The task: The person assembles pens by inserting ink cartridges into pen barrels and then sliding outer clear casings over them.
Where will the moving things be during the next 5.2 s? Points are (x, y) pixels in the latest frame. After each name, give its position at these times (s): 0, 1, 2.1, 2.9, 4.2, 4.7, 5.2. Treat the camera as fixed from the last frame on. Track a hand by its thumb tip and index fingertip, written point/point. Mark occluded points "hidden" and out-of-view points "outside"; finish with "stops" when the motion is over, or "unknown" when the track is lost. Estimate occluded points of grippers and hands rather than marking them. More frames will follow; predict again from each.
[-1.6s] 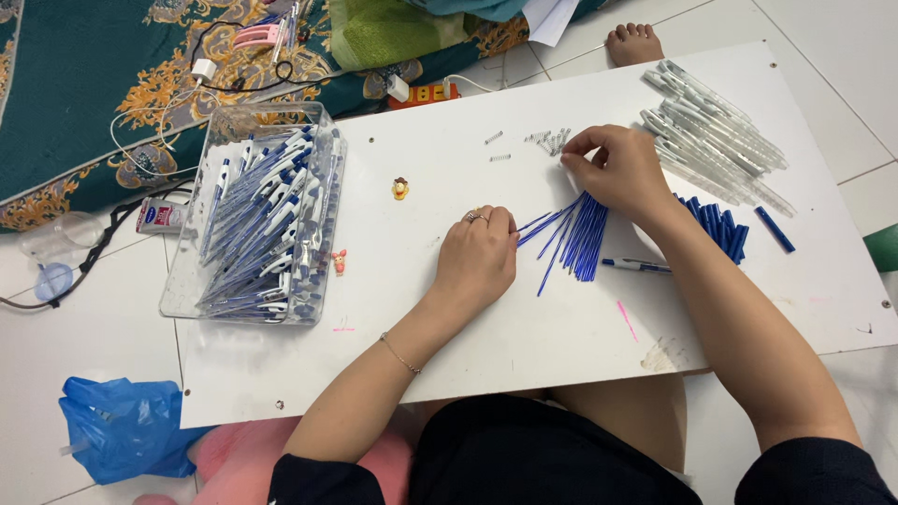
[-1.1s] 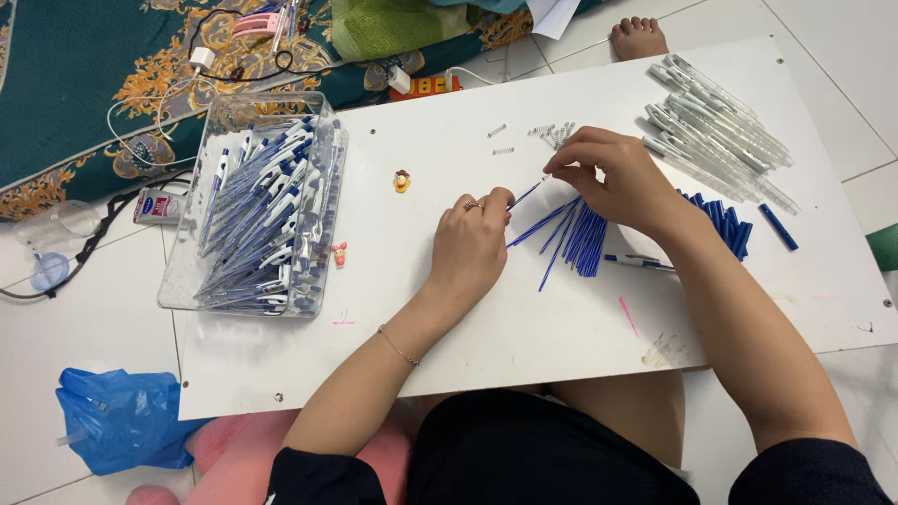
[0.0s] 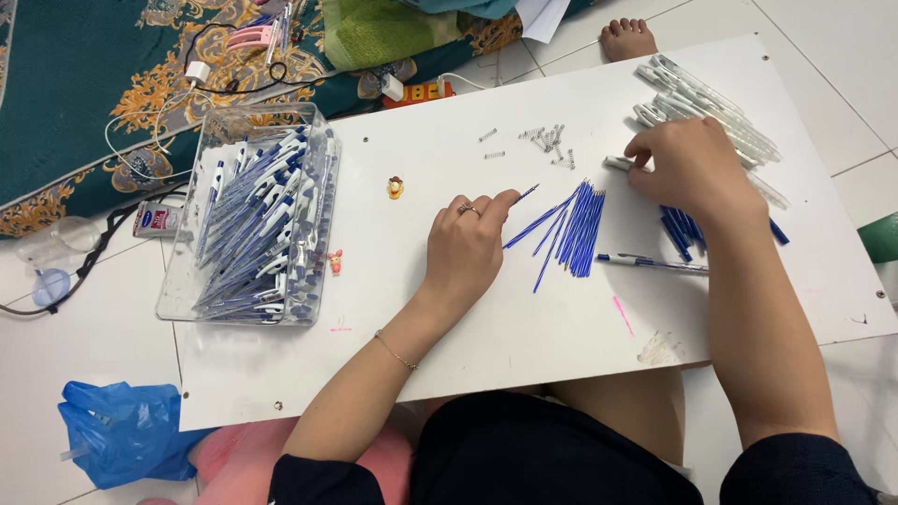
clear pen barrel with white clip: (627, 166) (560, 177) (523, 217) (518, 212) (522, 200) stops
left hand: (472, 221)/(509, 199) (483, 225)/(513, 201) (516, 213)/(511, 184) (513, 207)/(519, 180) (506, 206)/(514, 209) (513, 207)/(516, 214) (501, 199)/(504, 222)
right hand: (641, 169)/(634, 163) (574, 179)/(570, 183) (630, 179)/(641, 179) (669, 228)/(653, 227) (578, 188)/(586, 178) (583, 176)/(583, 175) (578, 167)/(574, 182)

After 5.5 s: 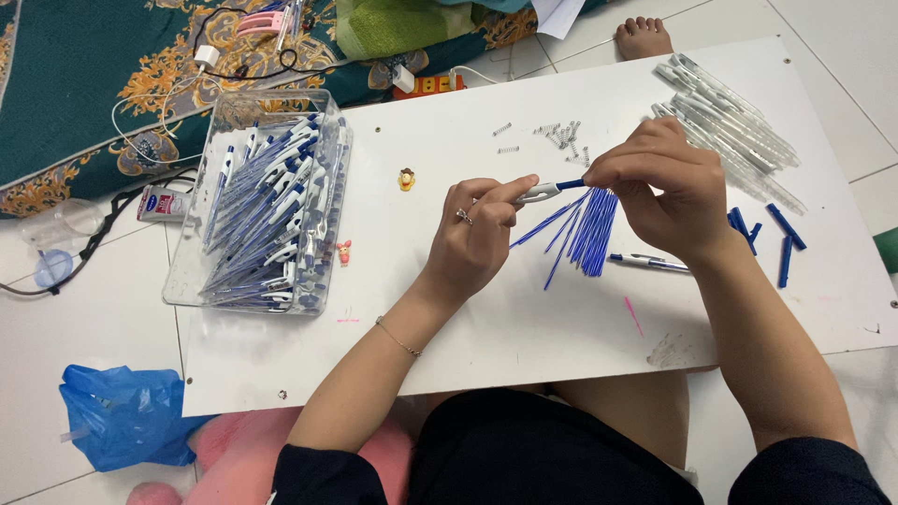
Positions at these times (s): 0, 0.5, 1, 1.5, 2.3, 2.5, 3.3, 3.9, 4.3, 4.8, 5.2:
blue ink cartridge: (547, 220) (547, 220) (547, 220) (547, 220) (547, 220) (547, 220) (550, 212) (526, 199) (529, 198) stops
clear pen barrel with white clip: (529, 195) (532, 197) (537, 202) (529, 192) (368, 126) hidden hidden hidden hidden hidden hidden
blue pen plunger tube: (571, 184) (570, 185) (576, 178) (581, 172) (394, 117) hidden hidden hidden hidden hidden hidden
small metal spring: hidden hidden hidden hidden hidden hidden hidden hidden (589, 162) (559, 185) hidden
left hand: (519, 195)/(511, 224) (522, 197)/(508, 220) (528, 205)/(512, 224) (518, 196)/(499, 211) (346, 147)/(351, 111) (270, 186)/(266, 158) (518, 226)/(512, 229) (495, 216)/(509, 205) (489, 217)/(510, 203) (489, 216)/(511, 203) (499, 211)/(524, 188)
right hand: (593, 166)/(589, 186) (569, 178)/(564, 181) (579, 175)/(572, 190) (601, 159)/(593, 164) (578, 164)/(571, 149) (573, 176)/(561, 168) (619, 155)/(611, 143) (597, 164)/(594, 150) (601, 168)/(599, 158) (573, 178)/(572, 176) (565, 181)/(554, 167)

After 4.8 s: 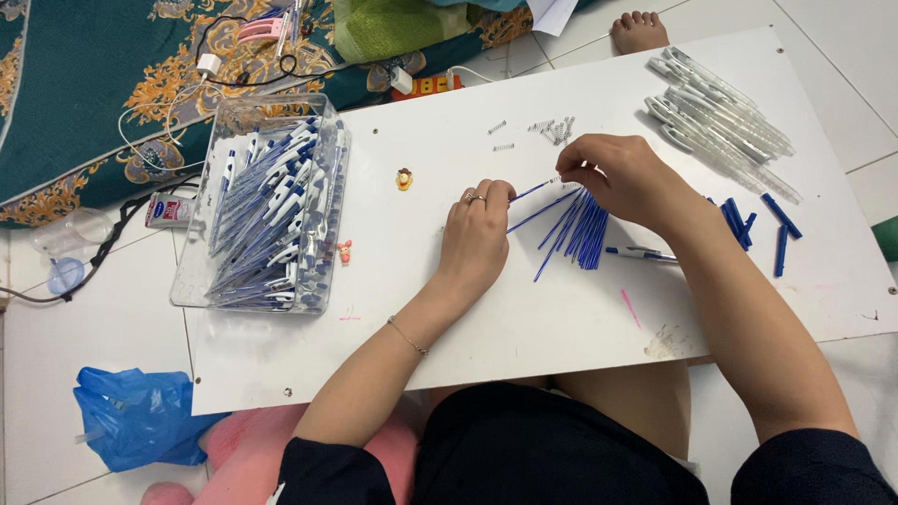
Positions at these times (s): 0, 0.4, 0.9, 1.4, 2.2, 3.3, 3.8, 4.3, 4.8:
clear pen barrel with white clip: hidden hidden (664, 116) (571, 158) (532, 198) (538, 194) (534, 188) (518, 179) (528, 183)
blue pen plunger tube: hidden hidden hidden hidden hidden (605, 150) (581, 166) (578, 156) hidden
left hand: (487, 212)/(508, 199) (496, 207)/(520, 183) (486, 205)/(520, 177) (480, 203)/(517, 178) (529, 196)/(516, 185) (521, 204)/(527, 189) (519, 198)/(527, 186) (497, 182)/(515, 174) (503, 185)/(518, 177)
right hand: (568, 172)/(567, 170) (560, 175)/(549, 161) (666, 118)/(673, 114) (580, 146)/(587, 147) (537, 190)/(531, 179) (612, 161)/(596, 151) (581, 167)/(586, 156) (574, 171)/(577, 146) (576, 163)/(570, 171)

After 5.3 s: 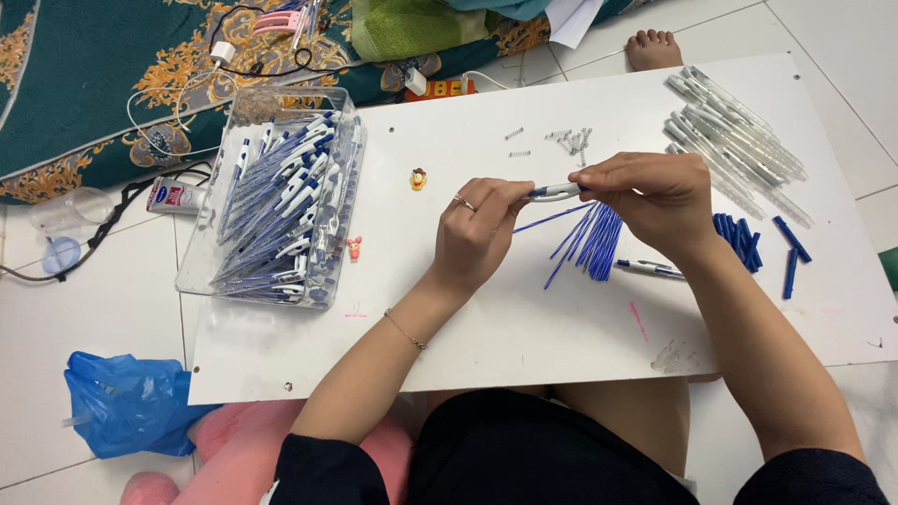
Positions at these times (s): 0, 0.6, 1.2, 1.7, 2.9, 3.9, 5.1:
blue ink cartridge: (553, 217) (553, 217) (553, 217) (567, 210) (561, 207) (563, 193) (557, 201)
clear pen barrel with white clip: hidden hidden hidden hidden hidden (621, 182) (592, 184)
left hand: (525, 193)/(532, 186) (510, 183)/(528, 173) (287, 205)/(277, 165) (537, 221)/(538, 211) (526, 215)/(528, 214) (527, 211)/(528, 208) (537, 211)/(537, 203)
right hand: (579, 186)/(577, 182) (574, 189)/(575, 165) (590, 179)/(578, 170) (591, 195)/(587, 187) (602, 199)/(599, 195) (648, 171)/(631, 167) (604, 185)/(598, 183)

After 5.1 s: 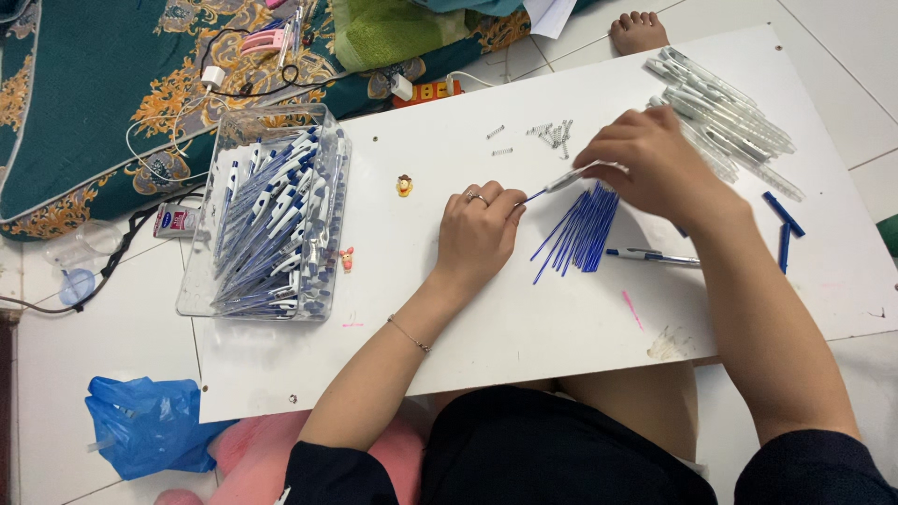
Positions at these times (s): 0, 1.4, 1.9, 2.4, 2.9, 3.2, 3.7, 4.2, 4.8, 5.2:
blue ink cartridge: hidden hidden hidden hidden hidden hidden (554, 229) (554, 217) (541, 209) (543, 208)
clear pen barrel with white clip: (572, 175) (536, 177) (533, 182) (528, 178) (437, 137) hidden hidden hidden hidden hidden
blue pen plunger tube: hidden (622, 154) (601, 157) (573, 162) (484, 122) hidden hidden hidden hidden hidden
small metal spring: hidden hidden hidden hidden hidden hidden hidden hidden (576, 171) (575, 189)
left hand: (520, 207)/(520, 199) (511, 191)/(525, 178) (505, 189)/(515, 178) (503, 187)/(513, 174) (386, 166)/(403, 139) (246, 221)/(237, 195) (427, 174)/(422, 160) (526, 230)/(522, 229) (506, 223)/(506, 224) (508, 223)/(508, 225)
right hand: (584, 175)/(579, 174) (640, 132)/(650, 128) (621, 142)/(627, 140) (573, 160)/(574, 155) (575, 155)/(568, 138) (580, 157)/(572, 156) (574, 161)/(567, 150) (575, 155)/(581, 148) (593, 167)/(586, 158) (591, 186)/(578, 181)

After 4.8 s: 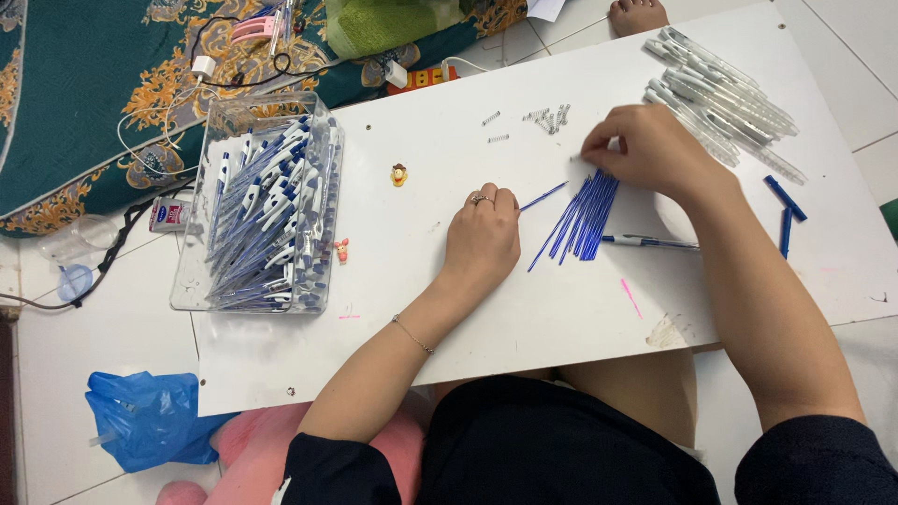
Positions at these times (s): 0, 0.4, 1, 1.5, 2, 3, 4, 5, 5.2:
blue ink cartridge: (540, 198) (542, 197) (542, 198) (535, 180) (534, 174) hidden hidden hidden hidden
clear pen barrel with white clip: hidden hidden hidden (672, 110) (603, 126) (507, 196) (494, 208) (532, 197) (533, 198)
blue pen plunger tube: hidden hidden hidden hidden hidden hidden (590, 145) (577, 170) (559, 185)
small metal spring: (575, 159) (574, 178) (566, 182) (556, 164) (555, 157) hidden hidden hidden hidden
left hand: (504, 213)/(504, 214) (506, 213)/(506, 215) (507, 212)/(507, 213) (500, 200)/(502, 203) (483, 200)/(506, 193) (520, 192)/(520, 188) (531, 201)/(529, 197) (533, 201)/(544, 166) (533, 201)/(545, 168)
right hand: (593, 154)/(586, 146) (591, 174)/(578, 170) (583, 176)/(571, 169) (661, 119)/(667, 108) (619, 133)/(602, 123) (540, 199)/(533, 191) (601, 148)/(592, 150) (566, 172)/(566, 171) (557, 182)/(558, 185)

